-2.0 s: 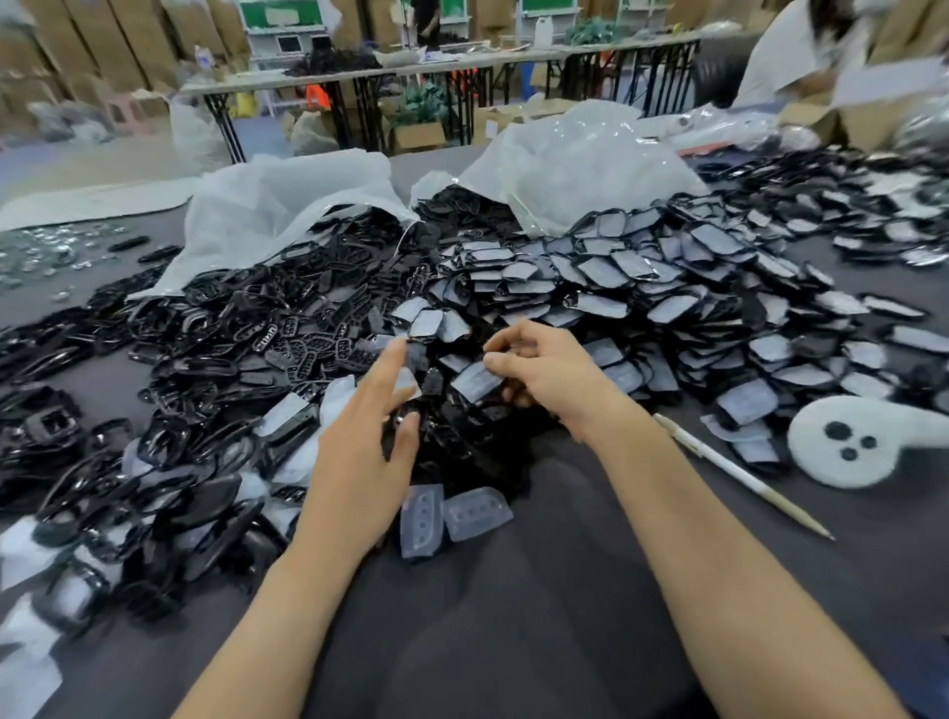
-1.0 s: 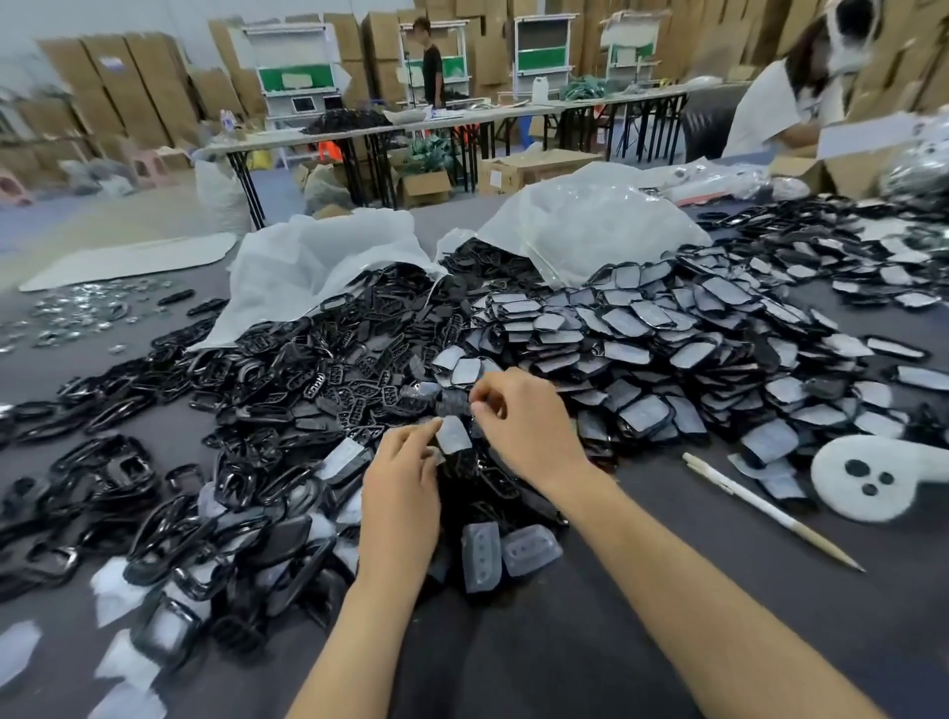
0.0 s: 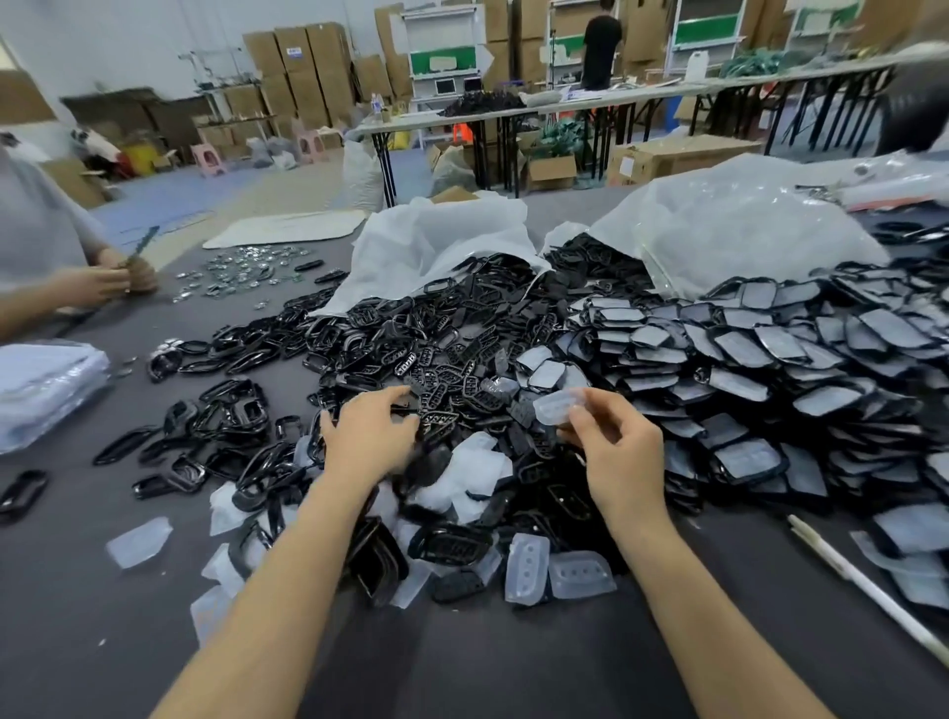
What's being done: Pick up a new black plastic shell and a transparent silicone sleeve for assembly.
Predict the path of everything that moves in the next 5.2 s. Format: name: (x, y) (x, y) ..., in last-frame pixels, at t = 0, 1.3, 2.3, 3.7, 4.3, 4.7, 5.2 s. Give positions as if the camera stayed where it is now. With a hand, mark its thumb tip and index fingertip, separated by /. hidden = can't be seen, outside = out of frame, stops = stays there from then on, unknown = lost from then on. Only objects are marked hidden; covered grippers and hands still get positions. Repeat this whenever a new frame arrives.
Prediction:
transparent silicone sleeve: (558, 406) (587, 437) hidden hidden hidden hidden hidden
black plastic shell frame: hidden (482, 435) (485, 428) (494, 438) (461, 430) (471, 454) (499, 452)
black plastic button insert: hidden (533, 426) (547, 439) (526, 450) (537, 442) (545, 496) (520, 451)
left hand: (409, 412)/(408, 387) (464, 445)/(486, 432) (475, 449)/(487, 435) (497, 466)/(510, 453) (467, 448)/(487, 451) (471, 449)/(489, 455) (494, 462)/(522, 448)
right hand: (575, 408)/(567, 394) (532, 428)/(536, 423) (559, 419)/(556, 415) (519, 436)/(529, 431) (528, 432)/(537, 438) (524, 511)/(537, 500) (526, 439)/(521, 433)

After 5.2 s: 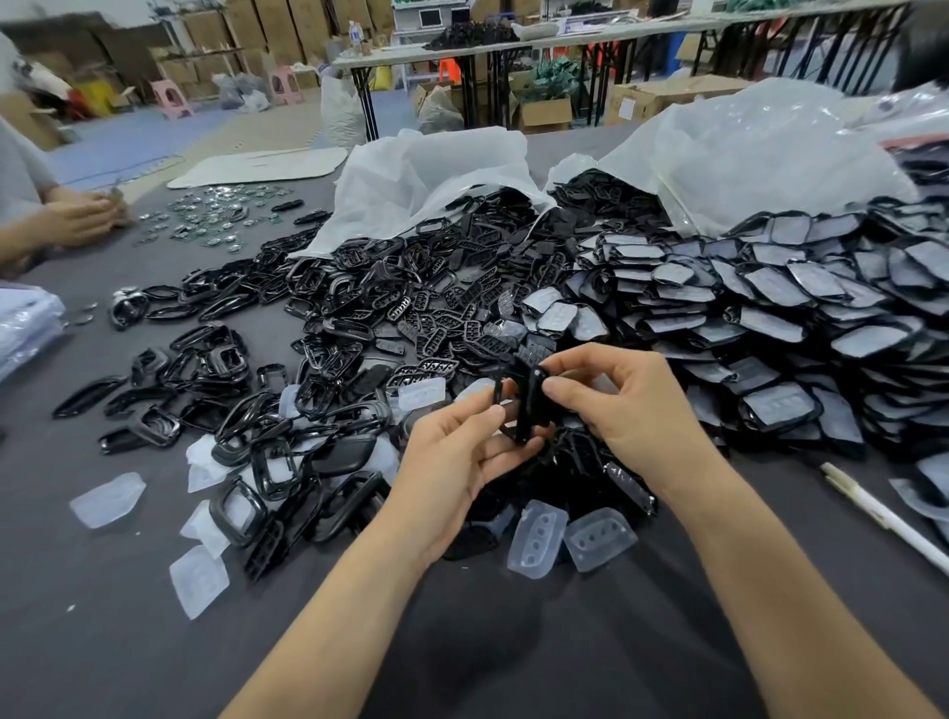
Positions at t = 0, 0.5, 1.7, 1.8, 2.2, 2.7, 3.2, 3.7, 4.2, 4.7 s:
black plastic button insert: (535, 396) (532, 397) (521, 402) (520, 406) (523, 409) (521, 406) (521, 401) (529, 394) (525, 389) (516, 403)
left hand: (505, 409)/(540, 393) (513, 419)/(535, 384) (511, 422)/(535, 395) (510, 427)/(537, 403) (516, 429)/(538, 416) (517, 422)/(527, 416) (518, 420)/(533, 413) (525, 420)/(523, 414) (521, 422)/(520, 418) (521, 420)/(534, 426)
right hand: (541, 384)/(538, 375) (537, 375)/(542, 379) (516, 393)/(526, 361) (514, 399)/(517, 387) (518, 403)/(532, 404) (517, 400)/(530, 406) (523, 395)/(526, 404) (525, 382)/(552, 402) (521, 375)/(549, 400) (511, 391)/(537, 411)

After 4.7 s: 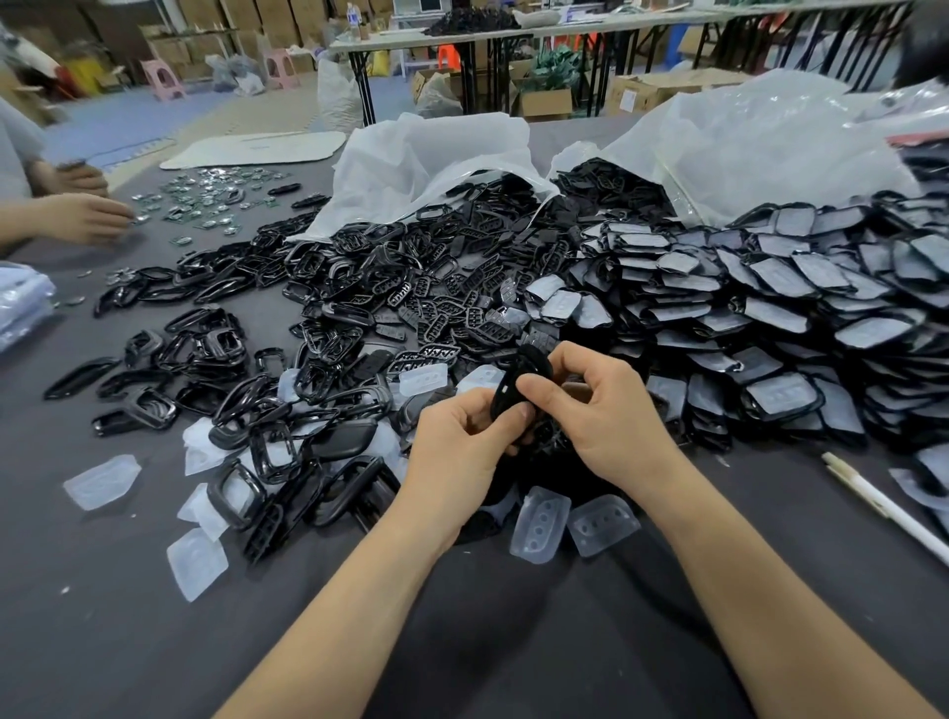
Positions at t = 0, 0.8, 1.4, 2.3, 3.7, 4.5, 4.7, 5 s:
left hand: (526, 407)/(540, 412) (516, 401)/(525, 409) (513, 397)/(518, 398) (512, 392)/(516, 397) (510, 397)/(515, 383) (508, 405)/(525, 397) (507, 402)/(522, 397) (509, 400)/(530, 395)
right hand: (517, 376)/(543, 397) (533, 376)/(547, 400) (524, 381)/(549, 402) (531, 379)/(559, 405) (518, 386)/(537, 410) (520, 395)/(549, 413) (522, 392)/(545, 410) (539, 374)/(545, 376)

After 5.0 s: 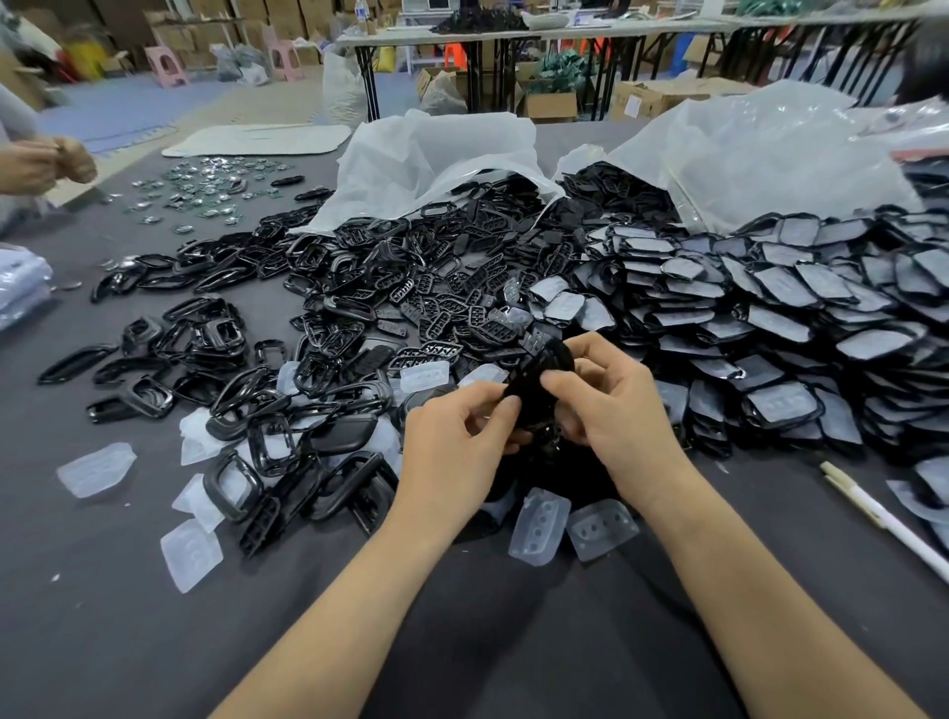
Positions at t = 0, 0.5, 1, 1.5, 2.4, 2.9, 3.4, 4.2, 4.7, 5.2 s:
transparent silicone sleeve: hidden hidden hidden (614, 404) (607, 430) (565, 434) (560, 403) (543, 394) (535, 394) (546, 394)
black plastic shell frame: (538, 381) (529, 385) (525, 385) (506, 391) (498, 393) (501, 397) (502, 398) (510, 399) (501, 396) (502, 396)
black plastic button insert: (538, 381) (529, 385) (525, 385) (506, 391) (498, 393) (500, 397) (499, 395) (507, 396) (500, 394) (499, 393)
left hand: (511, 400)/(532, 395) (509, 401)/(513, 390) (503, 402)/(510, 403) (507, 399)/(523, 393) (482, 400)/(511, 383) (501, 405)/(514, 385) (501, 408)/(510, 379) (514, 409)/(520, 377) (507, 405)/(516, 375) (504, 401)/(511, 376)
right hand: (542, 374)/(549, 377) (529, 382)/(537, 386) (522, 386)/(527, 389) (611, 343)/(561, 325) (606, 423)/(554, 352) (565, 403)/(537, 378) (554, 386)/(546, 382) (547, 371)/(545, 366) (544, 377)/(545, 372) (549, 382)/(540, 365)

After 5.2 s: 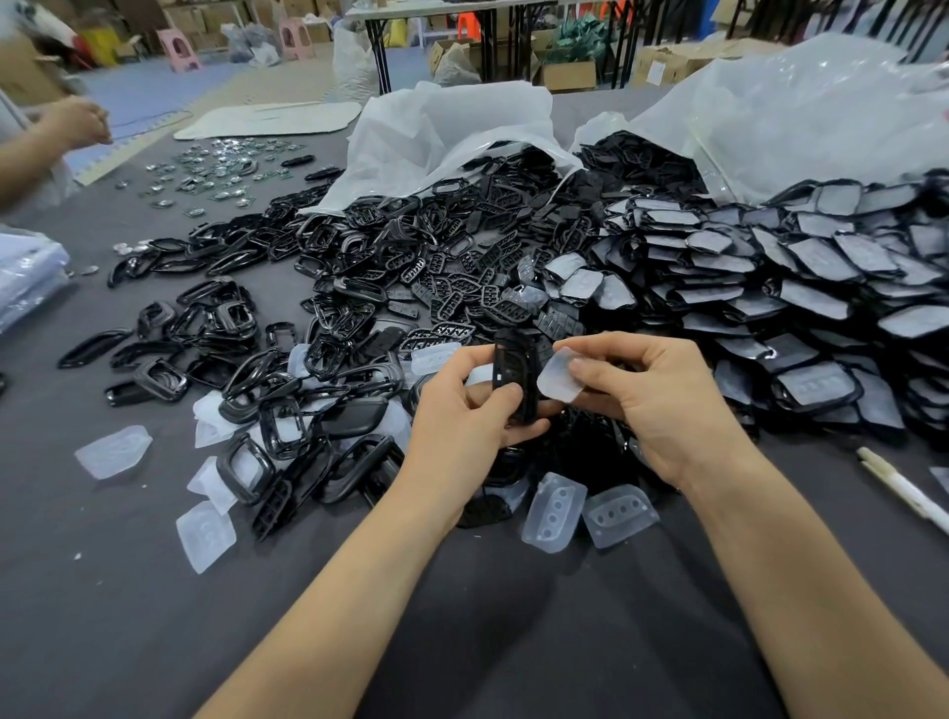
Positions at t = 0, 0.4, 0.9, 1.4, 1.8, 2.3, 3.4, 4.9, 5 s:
transparent silicone sleeve: (560, 377) (549, 358) (536, 357) (540, 365) (545, 371) (536, 373) (578, 367) (549, 394) (549, 392)
black plastic shell frame: (515, 378) (499, 363) (496, 364) (496, 366) (483, 364) (475, 355) (504, 365) (502, 380) (502, 380)
black plastic button insert: (512, 375) (497, 360) (493, 361) (494, 363) (483, 363) (474, 354) (502, 363) (502, 377) (502, 377)
left hand: (517, 384)/(525, 357) (508, 375)/(510, 355) (506, 372)/(503, 340) (509, 377)/(502, 346) (498, 373)/(478, 350) (487, 363)/(469, 334) (505, 373)/(503, 342) (505, 376)/(520, 365) (507, 376)/(519, 368)
right hand: (564, 363)/(555, 346) (568, 348)/(572, 339) (570, 364)/(553, 332) (564, 361)/(555, 340) (563, 361)/(565, 358) (553, 372)/(549, 358) (553, 353)/(551, 351) (518, 397)/(518, 396) (522, 395)/(520, 394)

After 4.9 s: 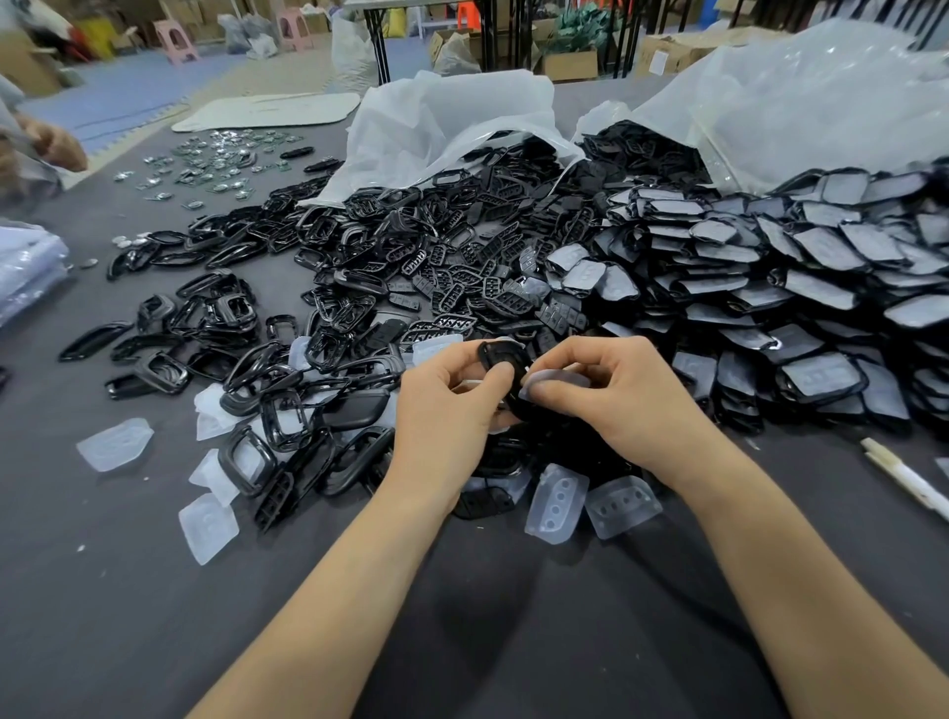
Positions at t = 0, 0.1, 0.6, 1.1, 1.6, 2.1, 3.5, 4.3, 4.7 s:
transparent silicone sleeve: (553, 385) (553, 384) (554, 381) (544, 396) (544, 399) (547, 385) (555, 436) (533, 376) (531, 375)
black plastic shell frame: (506, 372) (505, 372) (514, 378) (521, 374) (523, 375) (529, 373) (523, 366) (530, 350) (529, 348)
left hand: (508, 368)/(523, 357) (510, 368)/(522, 359) (518, 373)/(529, 363) (542, 374)/(543, 383) (539, 382)/(545, 387) (541, 383)/(557, 366) (516, 377)/(534, 328) (516, 376)/(529, 314) (516, 372)/(527, 310)
right hand: (522, 388)/(522, 388) (526, 387)/(523, 386) (545, 361)/(546, 354) (528, 370)/(540, 362) (521, 372)/(534, 368) (526, 365)/(542, 358) (541, 403)/(549, 394) (554, 342)/(550, 345) (553, 341)/(550, 344)

